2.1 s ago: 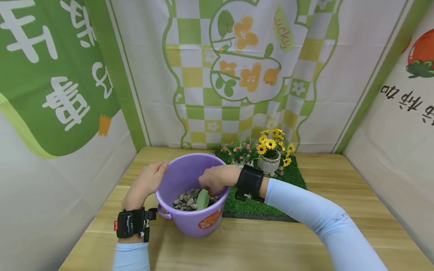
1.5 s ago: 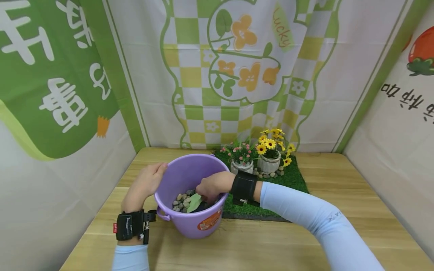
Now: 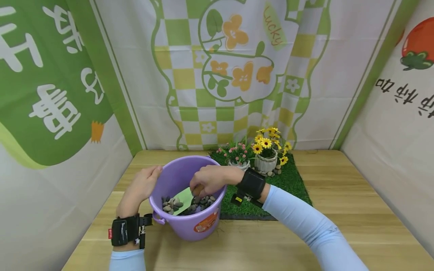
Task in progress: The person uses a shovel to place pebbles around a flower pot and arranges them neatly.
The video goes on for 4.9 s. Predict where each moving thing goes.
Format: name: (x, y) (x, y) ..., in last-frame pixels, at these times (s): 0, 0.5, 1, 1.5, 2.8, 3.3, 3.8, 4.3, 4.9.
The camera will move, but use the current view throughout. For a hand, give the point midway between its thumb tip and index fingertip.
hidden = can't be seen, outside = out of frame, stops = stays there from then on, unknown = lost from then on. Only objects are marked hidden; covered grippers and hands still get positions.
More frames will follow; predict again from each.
green shovel with wooden handle: (185, 198) (185, 191) (184, 186) (185, 185) (191, 176) (195, 171) (203, 162) (214, 159) (232, 160)
scoopful of pebbles: (172, 205) (170, 197) (168, 189) (169, 187) (175, 176) (179, 170) (188, 160) (200, 156) (218, 157)
right hand: (192, 194) (191, 191) (191, 187) (192, 186) (197, 179) (201, 174) (208, 166) (220, 165) (236, 164)

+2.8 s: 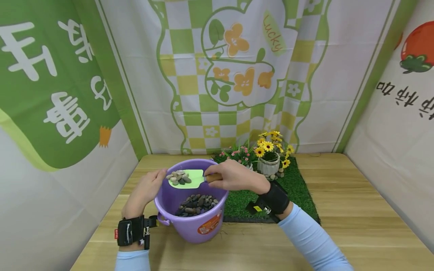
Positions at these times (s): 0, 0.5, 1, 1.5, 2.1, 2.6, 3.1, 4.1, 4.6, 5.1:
green shovel with wooden handle: (195, 178) (199, 173) (207, 164) (217, 161) (234, 163) (243, 168) (244, 175) (249, 187) stops
scoopful of pebbles: (179, 178) (183, 172) (192, 162) (203, 159) (221, 159) (230, 164) (232, 173) (237, 185) stops
right hand: (201, 181) (204, 176) (211, 168) (223, 167) (238, 166) (245, 171) (246, 179) (251, 192) stops

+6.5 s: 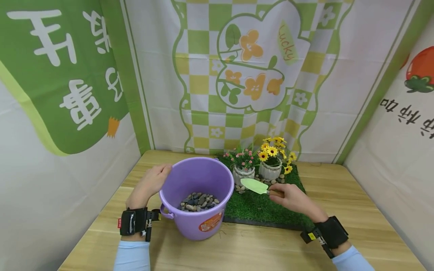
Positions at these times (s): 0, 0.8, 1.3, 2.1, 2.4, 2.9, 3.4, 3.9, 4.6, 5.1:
green shovel with wooden handle: (259, 187) (272, 189) (285, 190) (304, 189) (311, 185) (319, 181) (319, 183) (319, 187) stops
right hand: (261, 193) (273, 196) (284, 198) (300, 196) (304, 192) (312, 188) (313, 189) (313, 194) stops

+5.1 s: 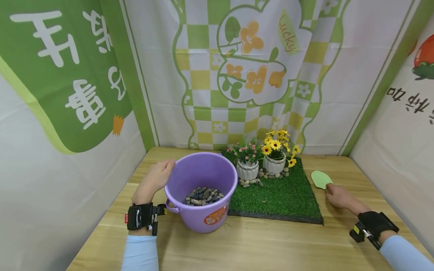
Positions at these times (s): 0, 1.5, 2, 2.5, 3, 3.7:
purple plastic bucket: (201, 193) (201, 194) (201, 193) (201, 193) (200, 193) (197, 184)
right hand: (317, 187) (264, 163) (242, 160) (227, 162) (223, 165) (219, 156)

